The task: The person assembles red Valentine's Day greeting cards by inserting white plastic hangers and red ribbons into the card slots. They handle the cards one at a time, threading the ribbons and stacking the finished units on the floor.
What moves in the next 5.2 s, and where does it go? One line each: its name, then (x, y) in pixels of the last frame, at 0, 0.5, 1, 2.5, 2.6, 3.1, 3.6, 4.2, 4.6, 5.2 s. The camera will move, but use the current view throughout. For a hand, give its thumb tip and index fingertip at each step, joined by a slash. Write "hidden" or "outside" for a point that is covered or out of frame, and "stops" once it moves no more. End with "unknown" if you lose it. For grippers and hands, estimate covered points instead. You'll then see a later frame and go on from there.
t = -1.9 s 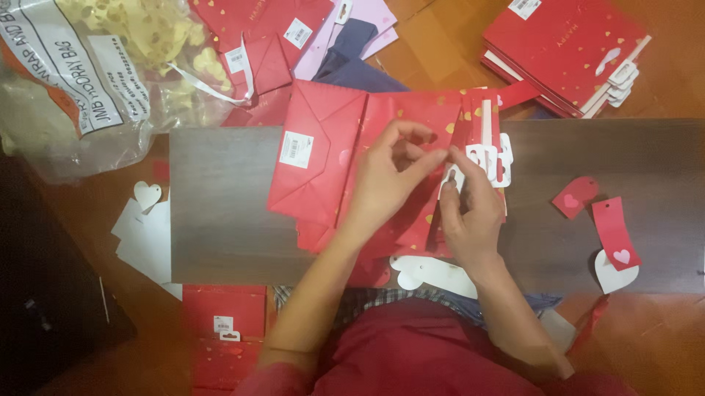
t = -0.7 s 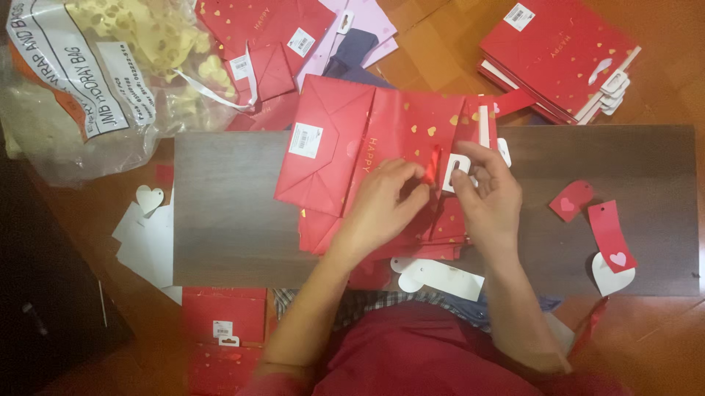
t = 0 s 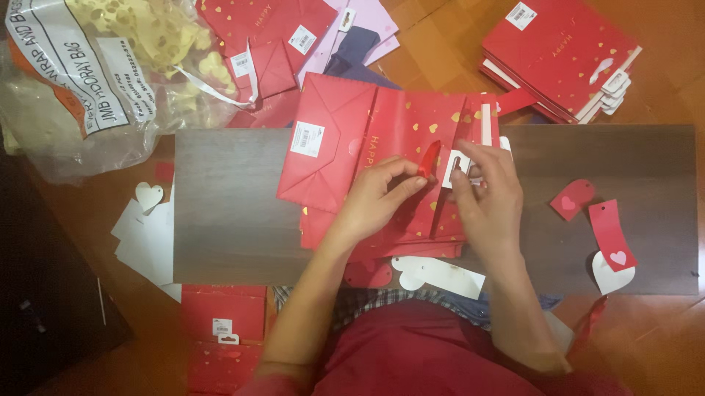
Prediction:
stack of red heart-print gift bags: (383, 160) (383, 157) (384, 156) (380, 158) (379, 159) (383, 159) (381, 157) (377, 151) (378, 152) (371, 153)
left hand: (424, 180)/(426, 181) (420, 182)/(422, 167) (413, 188)/(409, 183) (422, 193)/(415, 158) (413, 188)/(410, 158) (441, 193)/(436, 163) (445, 185)/(420, 135) (412, 185)/(430, 132) (418, 179)/(427, 156) (435, 173)/(433, 154)
right hand: (456, 175)/(459, 146) (467, 175)/(459, 151) (434, 200)/(446, 190) (419, 214)/(432, 199) (420, 208)/(426, 197) (475, 186)/(478, 175) (480, 170)/(484, 147) (466, 172)/(468, 156) (447, 169)/(459, 158) (456, 163)/(465, 147)

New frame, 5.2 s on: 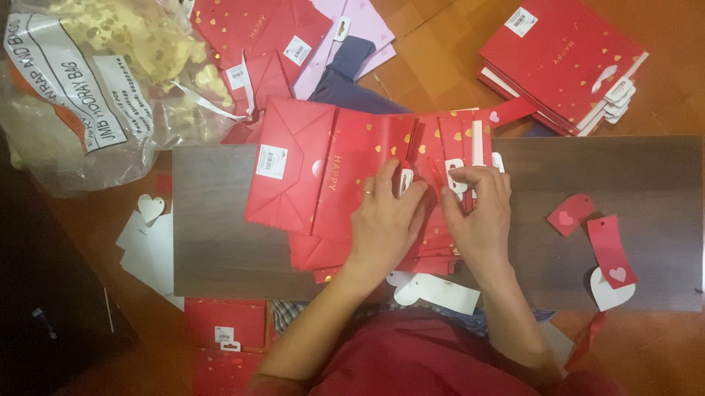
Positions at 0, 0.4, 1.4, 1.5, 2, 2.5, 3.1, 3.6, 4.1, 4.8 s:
stack of red heart-print gift bags: (361, 181) (359, 182) (354, 182) (355, 181) (370, 190) (372, 194) (368, 196) (371, 193) (378, 193) (390, 192)
left hand: (424, 202)/(422, 185) (410, 206)/(423, 184) (411, 211)/(424, 188) (406, 213)/(423, 188) (440, 225)/(408, 186) (422, 224)/(410, 190) (424, 222)/(410, 173) (419, 211)/(411, 178) (462, 221)/(432, 171) (414, 214)/(432, 165)
right hand: (446, 192)/(455, 177) (442, 191)/(442, 171) (461, 170)/(463, 154) (462, 175)/(465, 155) (443, 209)/(434, 192) (431, 176)/(430, 160) (432, 173)/(437, 167) (455, 208)/(457, 201) (448, 247)/(462, 247) (474, 261)/(501, 211)

